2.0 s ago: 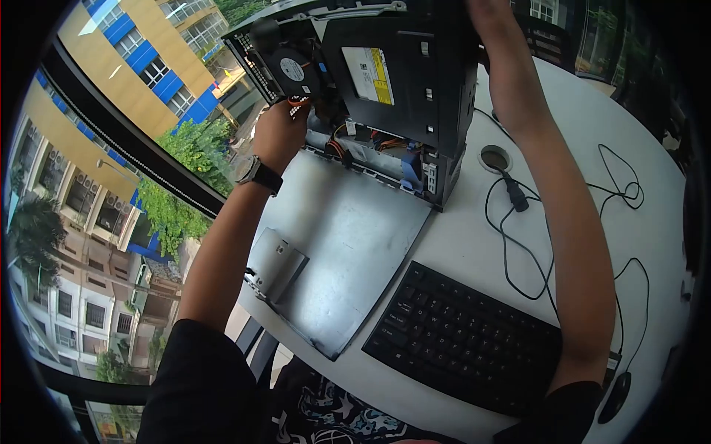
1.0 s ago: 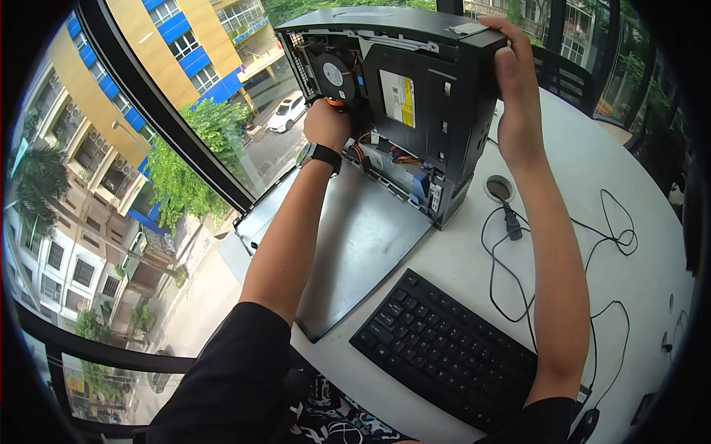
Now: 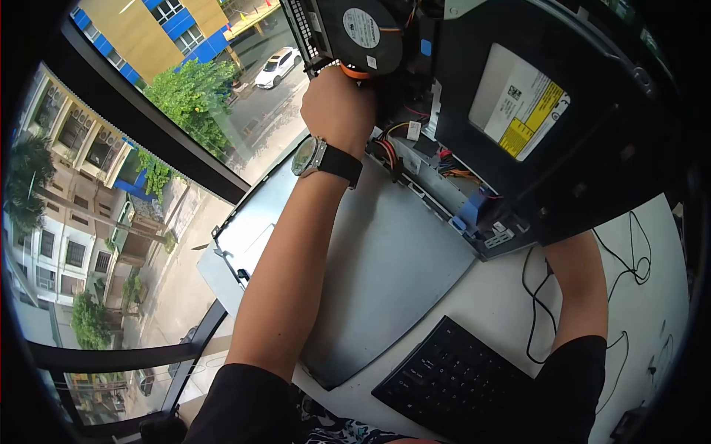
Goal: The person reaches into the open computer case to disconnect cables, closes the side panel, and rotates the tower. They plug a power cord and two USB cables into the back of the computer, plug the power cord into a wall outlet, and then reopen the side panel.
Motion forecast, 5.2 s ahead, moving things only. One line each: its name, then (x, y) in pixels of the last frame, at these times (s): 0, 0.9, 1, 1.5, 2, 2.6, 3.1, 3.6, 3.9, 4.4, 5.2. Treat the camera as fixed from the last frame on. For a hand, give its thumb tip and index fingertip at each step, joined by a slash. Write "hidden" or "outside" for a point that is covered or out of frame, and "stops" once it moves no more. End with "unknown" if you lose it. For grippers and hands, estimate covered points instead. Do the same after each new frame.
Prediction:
black desktop computer tower: (483, 111) (476, 112) (476, 111) (468, 111) (472, 111) (473, 112) (478, 110) (483, 111) (489, 115) (456, 97) (449, 75)
left hand: (361, 86)/(351, 86) (366, 86)/(354, 85) (368, 84)/(354, 83) (376, 81)/(354, 84) (367, 80)/(355, 78) (367, 83)/(353, 81) (361, 86)/(353, 79) (364, 85)/(353, 78) (315, 128)/(314, 105) (293, 46)/(343, 50) (313, 47)/(362, 51)
right hand: (528, 157)/(524, 166) (523, 141)/(520, 151) (523, 141)/(520, 150) (523, 141)/(520, 150) (524, 143)/(521, 152) (524, 143)/(521, 151) (525, 144)/(522, 152) (525, 145)/(522, 154) (557, 125)/(552, 134) unknown

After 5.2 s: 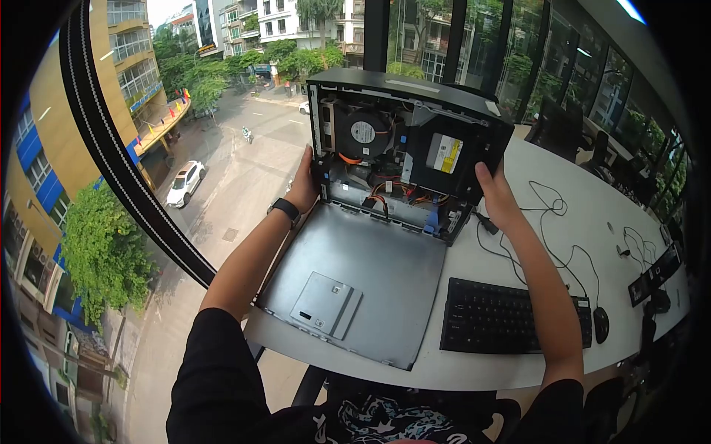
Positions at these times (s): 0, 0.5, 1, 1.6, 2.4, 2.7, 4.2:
black desktop computer tower: (402, 150) (399, 154) (399, 154) (399, 154) (404, 142) (403, 143) (359, 159)
metal computer side panel: (355, 283) (355, 283) (363, 290) (364, 266) (394, 170) (394, 170) (310, 128)
left hand: (308, 145)/(332, 147) (288, 201)/(293, 176) (301, 341)/(306, 303) (289, 284)/(282, 268) (373, 70)/(369, 80) (374, 67)/(368, 80) (327, 108)/(306, 78)
right hand: (479, 159)/(486, 140) (484, 218)/(505, 178) (428, 367)/(426, 358) (459, 324)/(465, 323) (483, 127)/(502, 106) (478, 128)/(485, 111) (412, 254)/(465, 197)

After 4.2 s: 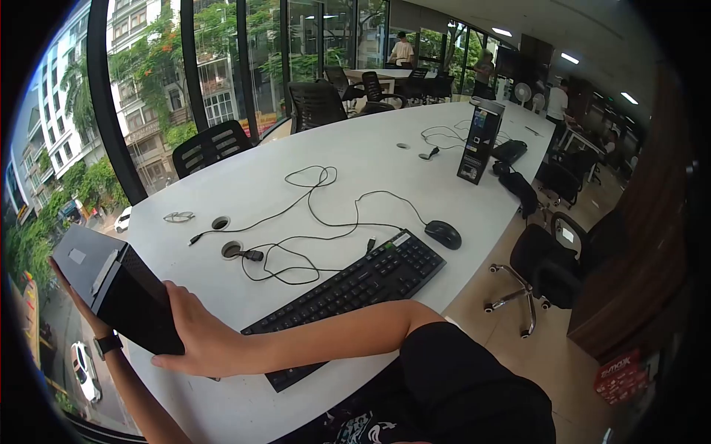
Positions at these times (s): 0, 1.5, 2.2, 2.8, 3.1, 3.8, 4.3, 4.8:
black desktop computer tower: (122, 291) (126, 322) (121, 312) (127, 311) (131, 311) (129, 318) stops
left hand: (72, 278)/(54, 259) (95, 370)/(67, 356) unknown
right hand: (162, 360)/(172, 281) (128, 243)/(130, 227) (140, 216)/(141, 224) (153, 245)/(151, 252) (188, 265)/(189, 264) (243, 239)/(235, 245) (238, 241)/(241, 244) (257, 246)/(232, 246)

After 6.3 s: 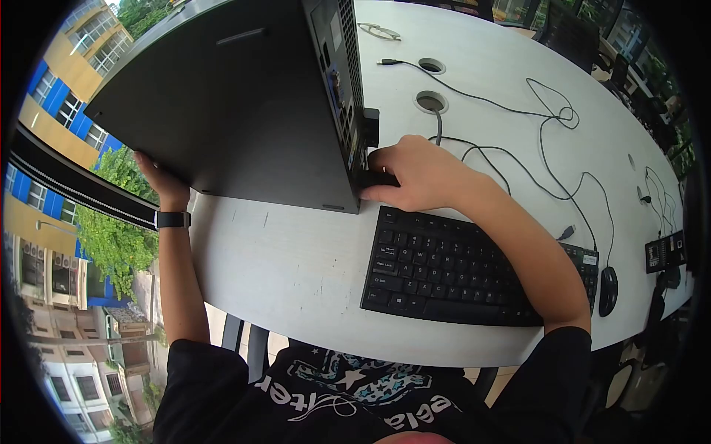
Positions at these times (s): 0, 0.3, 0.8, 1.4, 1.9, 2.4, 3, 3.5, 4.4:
black power cord: (428, 155) (409, 177) (407, 177) (413, 178) stops
left hand: (130, 153)/(145, 131) (129, 153)/(149, 131) (130, 154)/(151, 131) (138, 155)/(159, 131) (133, 156)/(154, 131) (130, 155)/(149, 132) unknown
right hand: (369, 197)/(387, 181) (387, 194)/(409, 181) (383, 172)/(399, 163) (396, 57)/(398, 59) (399, 128)/(409, 155) (390, 130)/(414, 155) (388, 131)/(400, 156) (393, 151)/(397, 138) (381, 151)/(387, 143)

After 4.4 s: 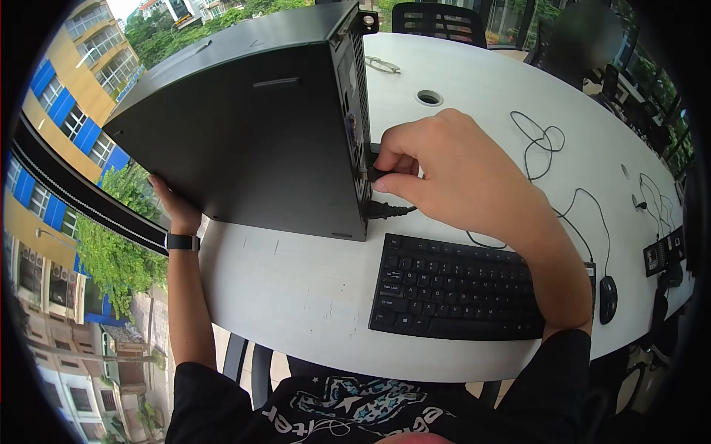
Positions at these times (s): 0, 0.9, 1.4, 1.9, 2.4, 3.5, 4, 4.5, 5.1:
black desktop computer tower: (256, 124) (255, 127) (259, 126) (257, 129) (262, 130) (267, 131) (261, 129) (267, 132) (271, 132)
black keyboard USB cable: (487, 243) (487, 243) (477, 226) (570, 224) (498, 284) (431, 272) (427, 217) (496, 238) (482, 319)
left hand: (145, 176)/(163, 154) (148, 176)/(164, 162) (150, 173)/(170, 156) (149, 172)/(169, 155) (149, 173)/(172, 151) (148, 174)/(172, 154) (149, 174)/(171, 153) (147, 174)/(168, 153) (155, 168)/(183, 147)
right hand: (388, 182)/(393, 176) (561, 225)/(582, 247) (546, 233)/(560, 248) unknown

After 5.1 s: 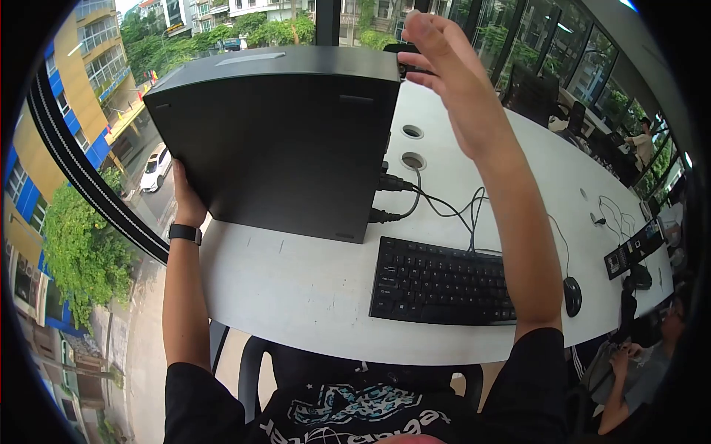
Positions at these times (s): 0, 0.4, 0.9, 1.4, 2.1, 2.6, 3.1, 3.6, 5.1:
black desktop computer tower: (283, 144) (272, 139) (272, 141) (269, 152) (270, 164) (273, 183) (269, 185) (266, 211) (261, 173)
left hand: (172, 156)/(196, 144) (177, 156)/(203, 146) (184, 189)/(191, 163) (243, 237)/(206, 195) (279, 291)/(225, 246) (316, 325)/(252, 288) (293, 332)/(258, 301) (300, 322)/(283, 287) (221, 294)/(236, 284)
right hand: (415, 34)/(413, 28) (377, 32)/(359, 34) (391, 24)/(378, 32) (403, 42)/(372, 77) (353, 166)/(371, 166) (357, 160)/(357, 158) (409, 281)/(408, 236) (520, 310)/(542, 278) (538, 295)/(554, 280)

